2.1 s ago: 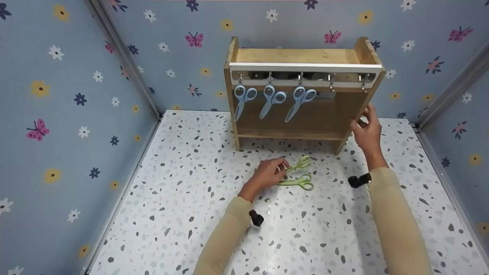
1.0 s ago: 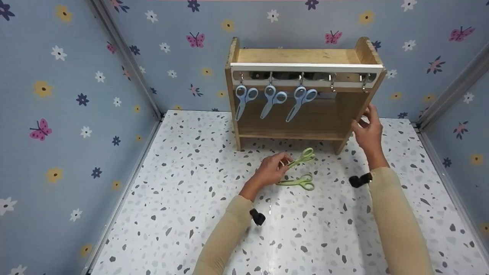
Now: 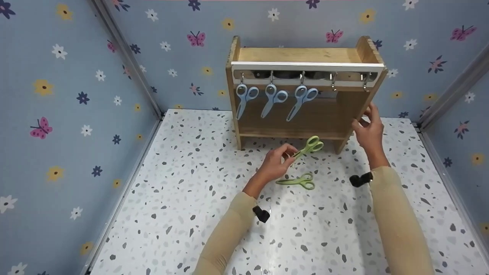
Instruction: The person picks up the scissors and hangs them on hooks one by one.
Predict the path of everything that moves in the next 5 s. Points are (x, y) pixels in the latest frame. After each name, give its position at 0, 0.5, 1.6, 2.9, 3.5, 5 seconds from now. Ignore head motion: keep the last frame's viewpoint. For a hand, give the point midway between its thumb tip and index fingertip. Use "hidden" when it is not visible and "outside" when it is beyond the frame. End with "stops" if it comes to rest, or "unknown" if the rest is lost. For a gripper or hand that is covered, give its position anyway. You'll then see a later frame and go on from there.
green scissors: (308, 148) (312, 144) (317, 133) (326, 118) (330, 109) (329, 106)
left hand: (291, 153) (294, 150) (300, 139) (308, 125) (313, 117) (313, 114)

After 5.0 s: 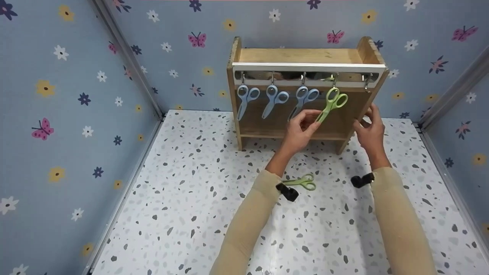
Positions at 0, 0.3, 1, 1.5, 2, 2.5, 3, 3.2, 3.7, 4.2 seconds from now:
left hand: (315, 115) (314, 118) (311, 121) (312, 122) (312, 123) (309, 124) (304, 129) (302, 132) (298, 138) (295, 143)

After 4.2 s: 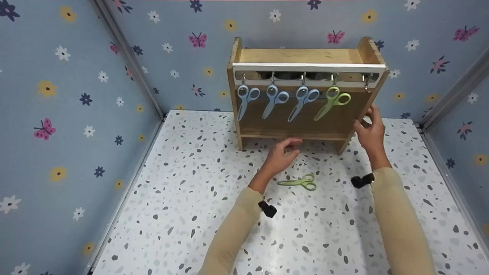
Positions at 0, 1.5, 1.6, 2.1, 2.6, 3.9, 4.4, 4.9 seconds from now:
left hand: (295, 143) (284, 163) (284, 164) (285, 169) (285, 174) (282, 178) stops

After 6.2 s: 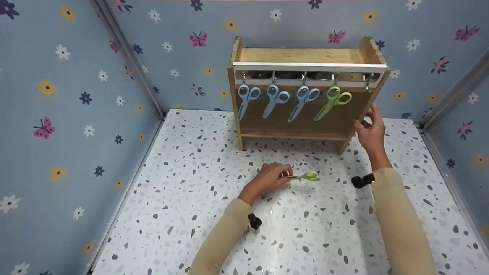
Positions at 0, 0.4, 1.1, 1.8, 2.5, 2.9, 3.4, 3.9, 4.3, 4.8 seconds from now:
green scissors: (303, 176) (304, 171) (305, 160) (308, 153) (315, 146) (319, 142) (325, 138) (330, 132) (334, 127) (339, 120)
left hand: (286, 175) (286, 171) (288, 163) (292, 158) (298, 152) (302, 149) (307, 146) (312, 140) (315, 136) (321, 130)

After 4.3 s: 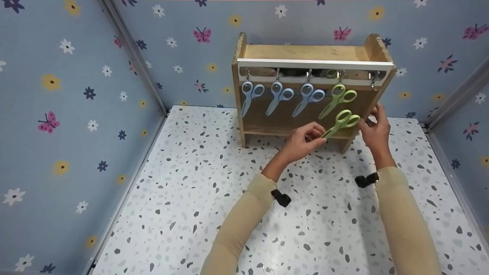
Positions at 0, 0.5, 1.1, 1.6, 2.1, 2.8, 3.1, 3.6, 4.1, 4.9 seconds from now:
green scissors: (338, 125) (343, 119) (354, 113) (366, 108) (365, 105) stops
left hand: (319, 135) (324, 128) (333, 122) (344, 117) (344, 113) (340, 112) (339, 112) (335, 115) (338, 117) (340, 116)

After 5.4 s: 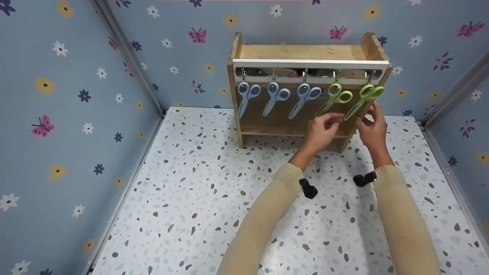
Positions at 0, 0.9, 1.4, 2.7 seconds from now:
left hand: (335, 116) (329, 119) (328, 120) (300, 126)
right hand: (357, 103) (356, 105) (356, 104) (367, 111)

